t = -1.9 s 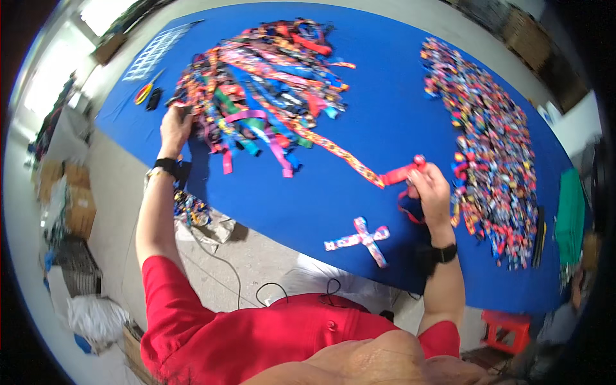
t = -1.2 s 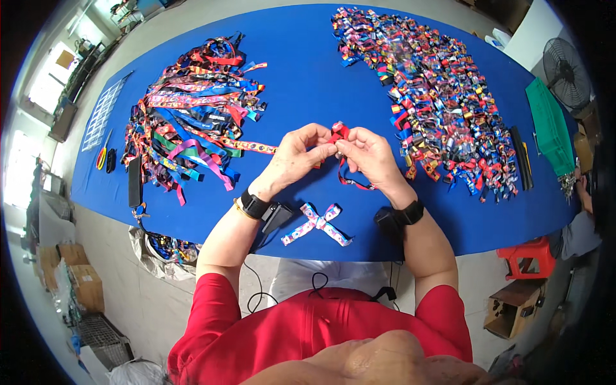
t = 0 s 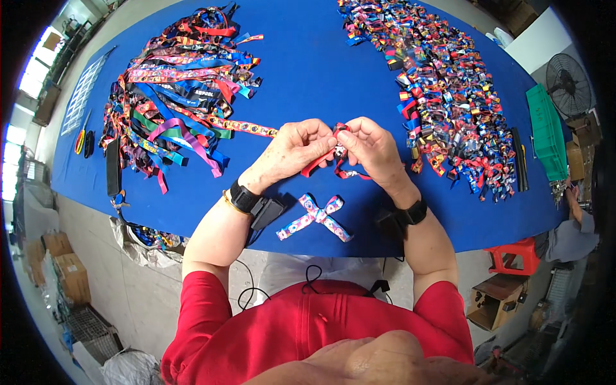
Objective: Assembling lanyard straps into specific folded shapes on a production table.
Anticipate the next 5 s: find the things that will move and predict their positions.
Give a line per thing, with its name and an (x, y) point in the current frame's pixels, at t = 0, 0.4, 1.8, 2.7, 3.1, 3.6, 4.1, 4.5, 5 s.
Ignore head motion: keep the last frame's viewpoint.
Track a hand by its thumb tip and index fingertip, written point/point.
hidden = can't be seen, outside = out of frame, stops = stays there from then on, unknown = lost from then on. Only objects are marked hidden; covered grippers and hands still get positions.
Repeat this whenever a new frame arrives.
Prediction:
red lanyard strap with printed pattern: (338, 149) (328, 141) (328, 142) (330, 147) (334, 148) (338, 133) (333, 126) (332, 131) (328, 144)
left hand: (333, 139)/(332, 146) (326, 132)/(328, 133) (313, 133)/(317, 132) (323, 146)/(321, 145) (325, 148)/(321, 149) (322, 123)/(323, 127) (316, 116)/(317, 120) (311, 120)/(316, 120) (317, 129)/(319, 129)
right hand: (340, 135)/(340, 138) (337, 138)/(337, 141) (351, 137)/(344, 130) (351, 136)/(344, 121) (347, 134)/(341, 124) (364, 120)/(366, 108) (368, 120)/(377, 104) (365, 121)/(372, 105) (355, 127)/(357, 110)

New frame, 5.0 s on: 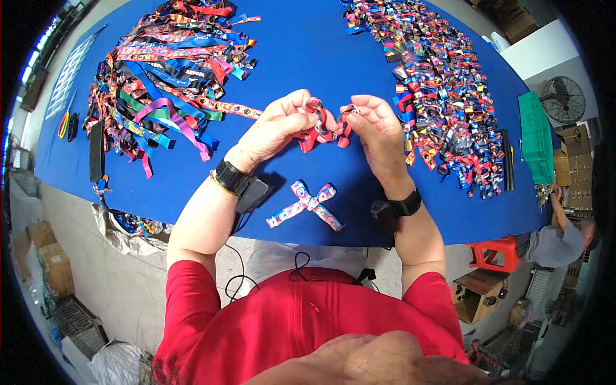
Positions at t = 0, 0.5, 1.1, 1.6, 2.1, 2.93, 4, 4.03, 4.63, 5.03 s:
red lanyard strap with printed pattern: (324, 131) (327, 131) (328, 129) (329, 122) (324, 112) (320, 123) (325, 127) (326, 127) (329, 133) (326, 129)
left hand: (315, 115)/(316, 115) (317, 119)/(319, 120) (318, 120)/(318, 121) (315, 113)/(312, 114) (306, 97)/(312, 98) (309, 109)/(314, 107) (321, 118)/(322, 118) (321, 119)/(323, 119) (322, 127)/(323, 126) (319, 121)/(321, 121)
right hand: (352, 116)/(355, 98) (351, 119)/(352, 96) (363, 111)/(350, 101) (359, 111)/(357, 100) (366, 108)/(364, 100) (351, 116)/(352, 103) (347, 117)/(347, 108) (346, 118)/(346, 110) (340, 123)/(339, 120) (340, 125)/(335, 119)

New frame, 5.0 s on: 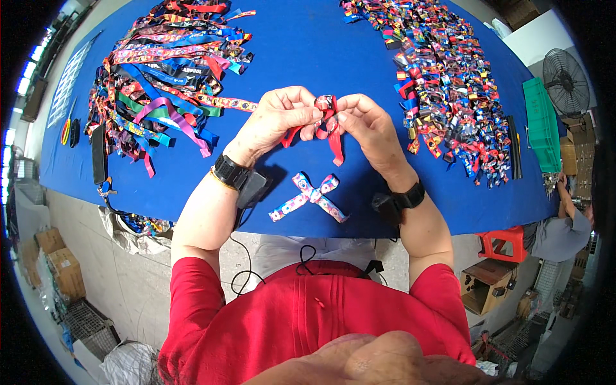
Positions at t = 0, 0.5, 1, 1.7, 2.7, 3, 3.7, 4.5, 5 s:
left hand: (318, 111)/(320, 111) (319, 108)/(319, 108) (307, 96)/(311, 93) (312, 104)/(311, 98) (316, 107)/(317, 109) (317, 106)/(317, 109) (318, 109)/(319, 110) (326, 121)/(324, 118) (328, 125)/(327, 122)
right hand: (340, 114)/(334, 109) (336, 118)/(333, 110) (342, 113)/(341, 99) (342, 112)/(342, 97) (335, 117)/(339, 97) (334, 121)/(336, 99) (333, 122)/(334, 102) (333, 123)/(334, 101) (338, 112)/(332, 122)

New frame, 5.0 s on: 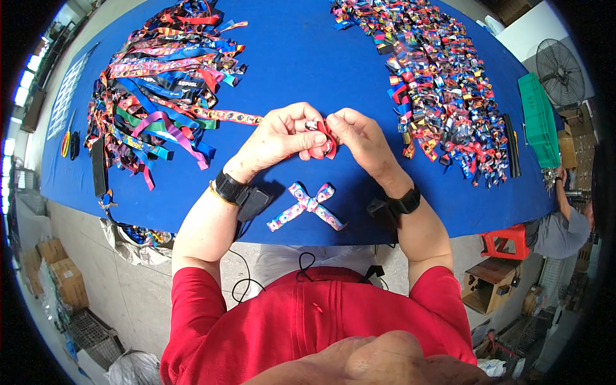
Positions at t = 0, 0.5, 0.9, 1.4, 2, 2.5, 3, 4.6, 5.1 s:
red lanyard strap with printed pattern: (322, 136) (325, 136) (313, 121) (305, 118) stops
left hand: (322, 134)/(321, 131) (325, 136)/(323, 132) (314, 118)/(307, 117) (305, 111)/(299, 110) (298, 110)/(292, 111) stops
right hand: (332, 120)/(327, 131) (331, 120)/(330, 122) (344, 118)/(351, 112) (536, 288)/(483, 266) (555, 320)/(515, 315) (561, 312)/(508, 318) (542, 320)/(521, 295) (536, 267)/(503, 268) (541, 265)/(499, 269)

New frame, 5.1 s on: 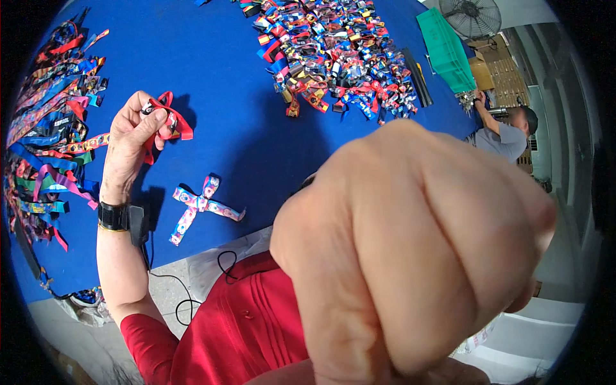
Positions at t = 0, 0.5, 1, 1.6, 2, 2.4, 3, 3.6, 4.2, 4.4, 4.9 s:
red lanyard strap with printed pattern: (168, 118) (169, 117) (169, 120) (169, 116) (164, 104) (165, 106) (184, 116) (173, 110) (177, 107) (178, 106) (176, 112)
left hand: (161, 110)/(156, 113) (161, 110)/(155, 113) (162, 110)/(156, 115) (166, 108)/(161, 110) (163, 98)/(155, 104) (164, 98)/(159, 100) (183, 112)/(178, 112) (173, 106)/(169, 107) stops
right hand: (506, 233)/(436, 243) (511, 226)/(431, 246) (524, 238)/(431, 266) (453, 25)/(403, 98) outside/(327, 32) (231, 6)/(219, 45) (182, 90)/(186, 109) (182, 100)/(181, 97) (185, 111)/(181, 96) (184, 111)/(180, 97) (183, 110)/(181, 101)

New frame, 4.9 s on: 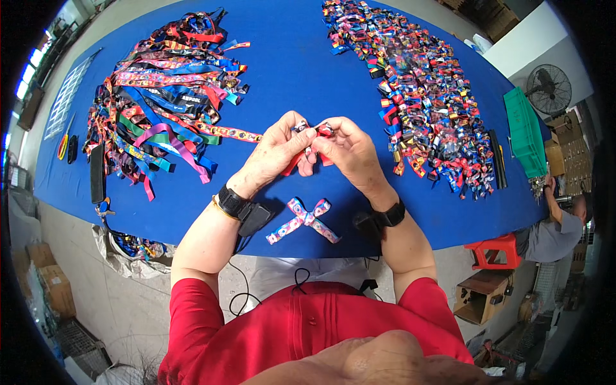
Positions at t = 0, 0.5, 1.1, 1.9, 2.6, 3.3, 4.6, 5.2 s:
left hand: (313, 130)/(309, 134) (316, 138)/(313, 131) (316, 139)/(309, 137) (311, 136)/(301, 134) (318, 152)/(303, 146) (312, 140)/(298, 138) (308, 142)/(296, 142) (307, 146)/(298, 145)
right hand: (319, 140)/(319, 132) (320, 144)/(319, 130) (325, 137)/(324, 128) (317, 152)/(323, 141) (322, 153)/(321, 136) (318, 146)/(323, 136) (319, 139)/(310, 146) (321, 137)/(315, 147)

